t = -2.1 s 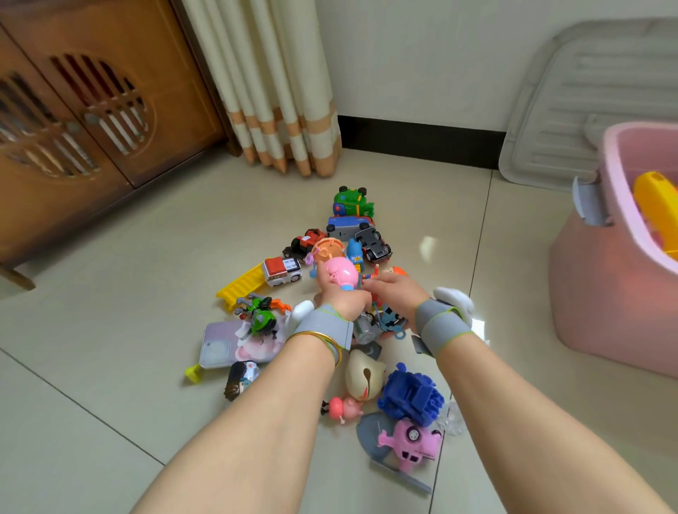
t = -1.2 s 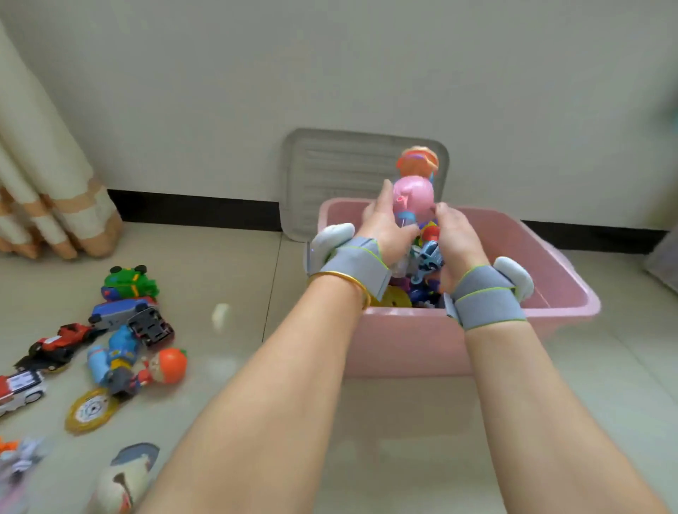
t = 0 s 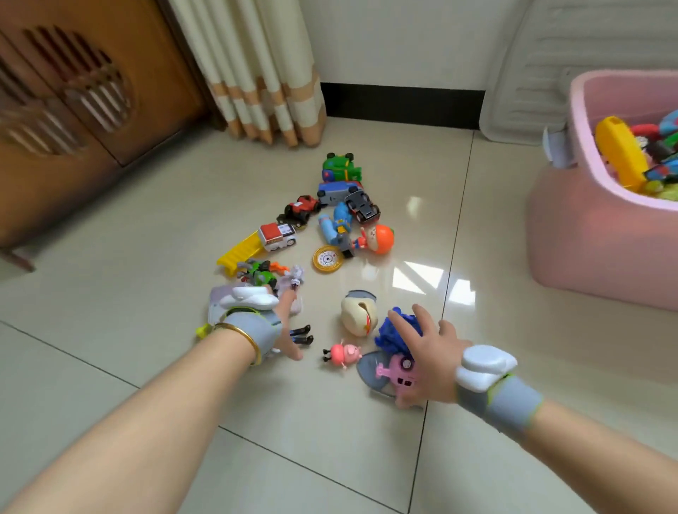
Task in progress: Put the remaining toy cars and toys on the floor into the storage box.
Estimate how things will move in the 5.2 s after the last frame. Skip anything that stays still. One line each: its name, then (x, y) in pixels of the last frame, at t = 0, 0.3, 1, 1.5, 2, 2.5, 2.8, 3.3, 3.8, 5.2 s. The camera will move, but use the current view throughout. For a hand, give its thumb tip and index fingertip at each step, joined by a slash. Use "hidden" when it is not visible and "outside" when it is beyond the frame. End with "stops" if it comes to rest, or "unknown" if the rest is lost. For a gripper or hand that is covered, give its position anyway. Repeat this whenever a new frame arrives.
bunch of toys with blue robot and pink helicopter: (394, 348) (377, 344) (354, 272) (357, 264) (500, 91) outside outside outside stops
green puppy figure: (260, 273) (260, 273) (260, 273) (260, 273) (260, 273) (260, 273) (260, 273) (260, 273) (260, 273) (322, 298)
bunch of orange-headed doll and blue-grey toy: (362, 235) (362, 235) (362, 235) (362, 235) (362, 235) (362, 235) (362, 235) (362, 235) (362, 235) (369, 272)
left hand: (301, 360)/(289, 298) (292, 363)/(285, 302) (346, 298)/(318, 245) (357, 285)/(334, 244) (478, 139)/(448, 64) outside outside (600, 113)/(605, 77) (260, 237)/(258, 222) (311, 308)/(306, 293)
right hand: (396, 399)/(388, 312) (374, 388)/(372, 303) (361, 279)/(369, 245) (358, 246)/(356, 244) (511, 67)/(508, 54) outside outside outside (366, 230)/(366, 212) (372, 296)/(352, 262)

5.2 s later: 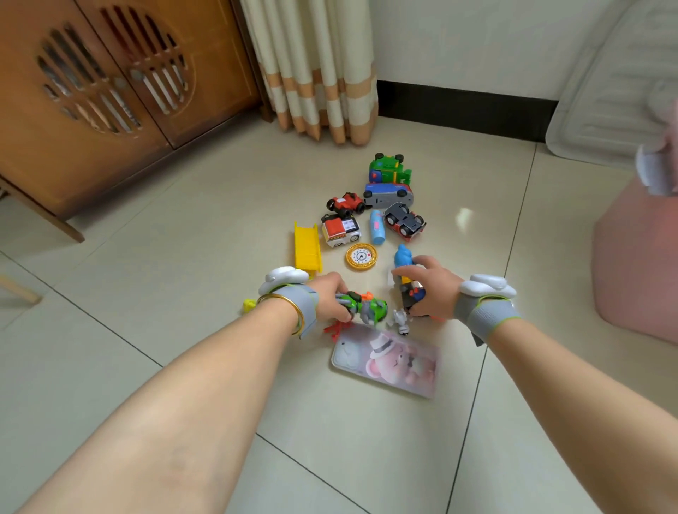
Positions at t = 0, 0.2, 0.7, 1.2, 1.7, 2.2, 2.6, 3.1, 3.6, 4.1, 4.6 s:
green puppy figure: (364, 307) (312, 264) (300, 295) (368, 282) (382, 267) (392, 238) (546, 81) outside hidden hidden hidden
bunch of orange-headed doll and blue-grey toy: (410, 284) (419, 292) (425, 307) (413, 314) (407, 304) (423, 273) (589, 142) outside outside outside outside
left hand: (349, 315)/(344, 298) (305, 281)/(297, 289) (304, 299)/(292, 310) (365, 294)/(367, 301) (383, 276)/(390, 283) (393, 243)/(399, 250) (531, 100)/(546, 107) outside outside outside (398, 167)/(400, 156)
right hand: (413, 311)/(394, 271) (420, 309)/(398, 276) (429, 321)/(399, 287) (405, 319)/(390, 276) (391, 307)/(388, 265) (411, 266)/(411, 229) (571, 140)/(577, 78) outside outside outside (502, 172)/(487, 161)

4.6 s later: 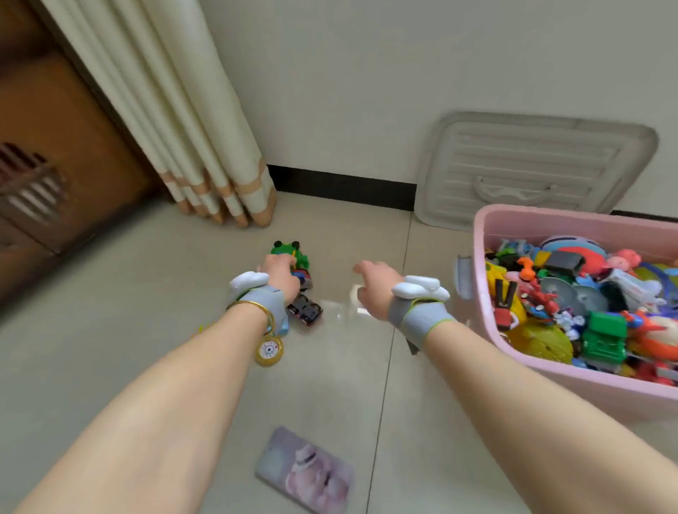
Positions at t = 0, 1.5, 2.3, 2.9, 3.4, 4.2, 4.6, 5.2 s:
bunch of colourful toy cars: (298, 282) (291, 288) (372, 359) (393, 391) (388, 404) (380, 296) (589, 240) outside
left hand: (286, 280)/(290, 262) (279, 323)/(273, 282) (354, 372)/(343, 327) (373, 390)/(349, 342) (368, 389)/(344, 356) (375, 271)/(348, 260) (601, 216)/(531, 195) (595, 290)/(589, 220)
right hand: (366, 287)/(358, 271) (284, 253)/(281, 247) (399, 336)/(403, 326) (423, 386)/(441, 385) (418, 394)/(416, 406) (412, 284)/(390, 282) (658, 231)/(595, 226) outside

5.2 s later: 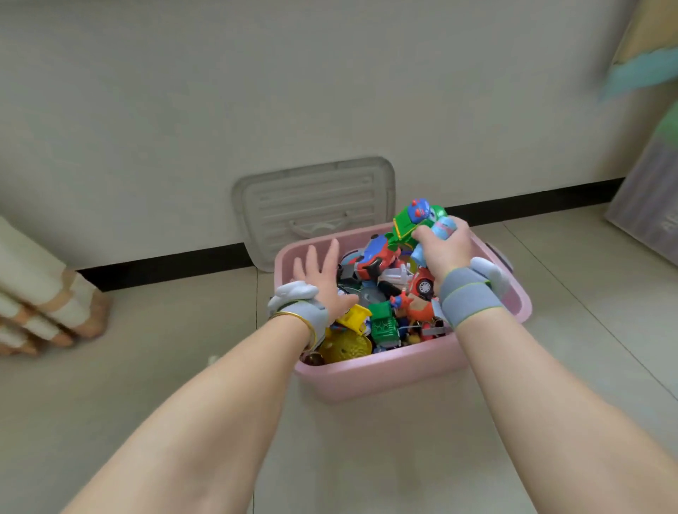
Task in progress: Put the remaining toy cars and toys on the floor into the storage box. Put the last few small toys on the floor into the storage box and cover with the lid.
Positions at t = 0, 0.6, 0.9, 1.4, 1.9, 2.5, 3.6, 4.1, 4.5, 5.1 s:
bunch of colourful toy cars: (394, 252) (413, 259) (417, 254) (391, 258) (378, 259) stops
flat pink bear-print case: outside outside outside outside outside outside (198, 405) (362, 252) (377, 289) (377, 289)
round yellow toy clock: outside outside outside outside outside outside (212, 378) (410, 256) (412, 274) (364, 302)
left hand: (353, 292)/(330, 242) (351, 279)/(335, 255) (379, 283)/(385, 249) (369, 275)/(385, 252) (345, 287)/(325, 266) (179, 396)/(181, 382) (176, 449)/(164, 408) (350, 279)/(331, 249) (346, 326)/(313, 292) (288, 318)/(253, 322)
right hand: (416, 229)/(436, 219) (451, 265)/(474, 244) (454, 249)/(473, 260) (436, 262)/(445, 241) (393, 293)/(401, 278) (219, 403)/(202, 395) (202, 373)/(208, 361) (411, 244)/(415, 245) (412, 259)/(423, 262) (360, 283)/(372, 282)

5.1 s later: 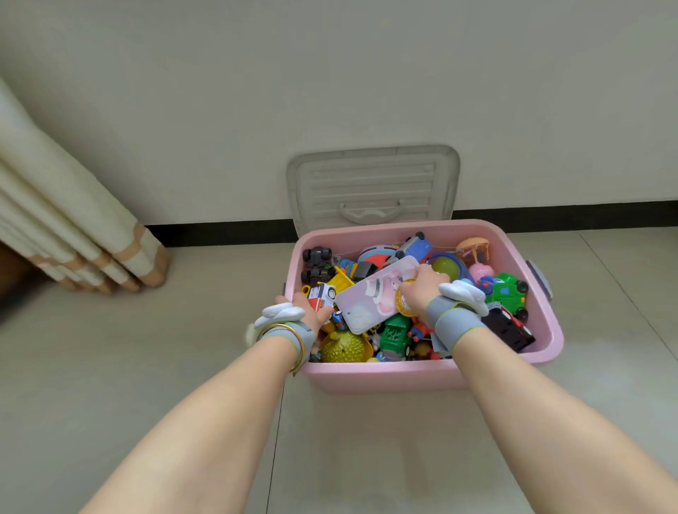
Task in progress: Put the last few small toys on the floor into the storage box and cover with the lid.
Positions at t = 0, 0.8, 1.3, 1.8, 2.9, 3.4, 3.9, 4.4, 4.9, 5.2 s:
flat pink bear-print case: (376, 295) (362, 285) (333, 304) (343, 319) (375, 298) (369, 300) hidden hidden hidden hidden
round yellow toy clock: (407, 300) (388, 259) (388, 259) (388, 259) (388, 259) hidden hidden hidden hidden hidden
grey storage box lid: (373, 193) (373, 193) (373, 193) (373, 193) (331, 194) (346, 235) (349, 257) (349, 278) (366, 289) (364, 291)
left hand: (328, 305)/(294, 302) (363, 276)/(357, 250) (377, 256)/(360, 238) (392, 276)/(368, 248) (386, 300)/(361, 293) (360, 337)/(357, 305) (349, 317)/(339, 314) (279, 315)/(269, 328) (272, 310)/(286, 288) (236, 290)/(217, 281)
right hand: (406, 281)/(419, 281) (419, 244)/(415, 242) (396, 228)/(391, 236) (392, 177)/(381, 162) (342, 183)/(329, 175) (381, 258)/(361, 237) (367, 314)/(350, 278) (379, 346)/(352, 311) (315, 331)/(327, 288) (315, 341)/(329, 302)

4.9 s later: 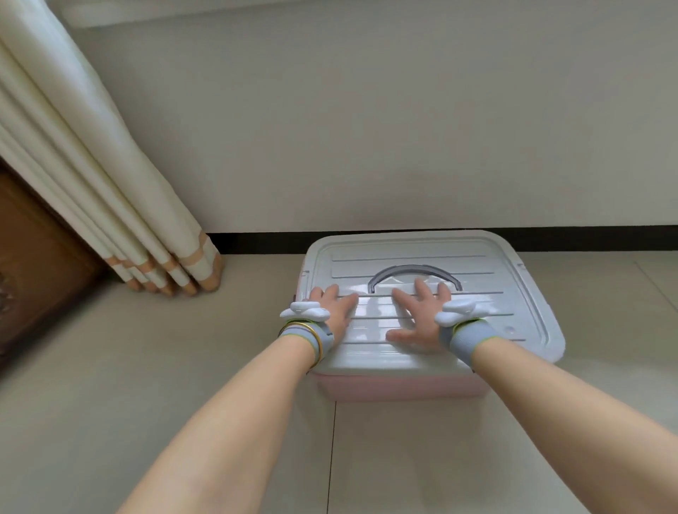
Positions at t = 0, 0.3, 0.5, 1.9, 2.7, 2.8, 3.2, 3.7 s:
grey storage box lid: (424, 300) (422, 302) (423, 302) (407, 313) (453, 292) (464, 286) (515, 248) (523, 237)
pink plastic storage box: (413, 371) (413, 371) (413, 371) (413, 371) (413, 371) (454, 354) (502, 310) (522, 298)
left hand: (340, 316)/(350, 296) (305, 296)/(285, 287) (307, 294)/(293, 306) (413, 315)/(408, 288) (466, 292)/(473, 277) (484, 291)/(492, 276) (510, 301)/(513, 279) (533, 269)/(528, 258)
right hand: (385, 337)/(392, 298) (385, 347)/(393, 310) (382, 342)/(387, 296) (508, 279)/(546, 294) (487, 336)/(527, 311) (502, 358)/(535, 310) (548, 309)/(578, 276) (578, 286)/(601, 257)

